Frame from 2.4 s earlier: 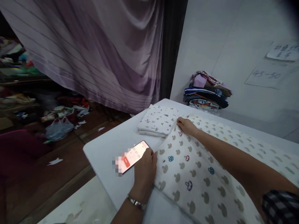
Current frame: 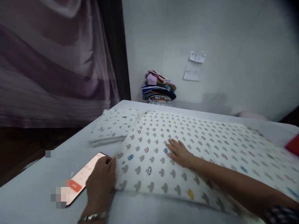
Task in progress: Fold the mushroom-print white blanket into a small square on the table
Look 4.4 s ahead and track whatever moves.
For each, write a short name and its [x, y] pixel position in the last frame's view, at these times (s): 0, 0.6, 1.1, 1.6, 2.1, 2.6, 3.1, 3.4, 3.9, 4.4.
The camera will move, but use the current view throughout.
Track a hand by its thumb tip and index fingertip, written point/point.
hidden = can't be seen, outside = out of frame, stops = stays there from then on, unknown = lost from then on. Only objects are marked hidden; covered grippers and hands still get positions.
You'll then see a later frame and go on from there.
white mushroom-print blanket: [206, 149] [209, 150] [215, 151] [209, 151] [204, 151] [200, 149] [200, 149] [197, 148] stops
left hand: [114, 159]/[112, 163] [120, 159]/[113, 160] [171, 203]/[178, 194] [153, 191]/[162, 184] [153, 195]/[160, 187] [171, 167]/[168, 155] [179, 168]/[179, 154] [176, 170]/[180, 154] [175, 170]/[179, 154] [175, 170]/[178, 158]
right hand: [168, 154]/[165, 145] outside/[252, 214] outside/[262, 215] outside/[263, 213] outside/[292, 221] outside/[288, 195] [217, 136]/[213, 131] [199, 118]/[197, 119] [199, 116]/[195, 115] [198, 117]/[195, 117]

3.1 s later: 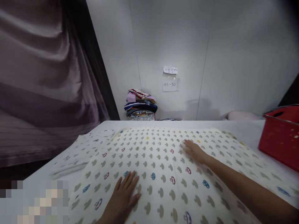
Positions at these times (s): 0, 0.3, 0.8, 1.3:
left hand: [137, 194]/[140, 176] [136, 196]/[140, 177] [135, 196]/[139, 177] [133, 197]/[136, 183]
right hand: [184, 148]/[183, 143] [173, 131]/[172, 131] [174, 128]/[171, 127] [173, 128]/[172, 129]

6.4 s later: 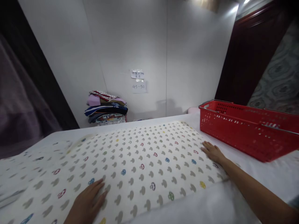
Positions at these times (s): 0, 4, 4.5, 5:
white mushroom-print blanket: [143, 159] [138, 164] [142, 165] [146, 162]
left hand: [104, 195]/[104, 185] outside [6, 219]/outside unknown

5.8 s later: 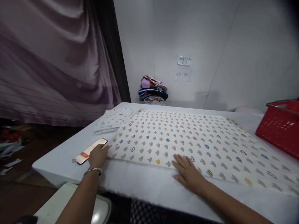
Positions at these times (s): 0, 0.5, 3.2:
white mushroom-print blanket: [195, 134] [195, 136] [178, 135]
left hand: [108, 145]/[104, 146] [112, 146]/[107, 144] [161, 159]/[160, 157]
right hand: [175, 176]/[172, 162] [180, 178]/[177, 165] outside

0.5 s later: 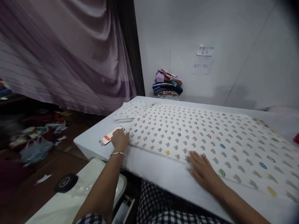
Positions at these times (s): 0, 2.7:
white mushroom-print blanket: [209, 132] [190, 131]
left hand: [129, 132]/[124, 130] [171, 150]/[170, 148]
right hand: [189, 170]/[186, 158] outside

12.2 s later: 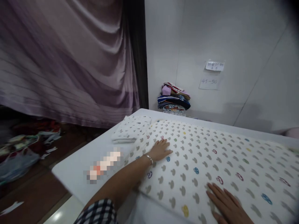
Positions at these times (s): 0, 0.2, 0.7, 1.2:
left hand: [172, 152]/[171, 145] [172, 170]/[170, 157] [133, 177]/[132, 168] [122, 171]/[116, 170]
right hand: [216, 212]/[206, 193] [215, 216]/[206, 193] outside outside

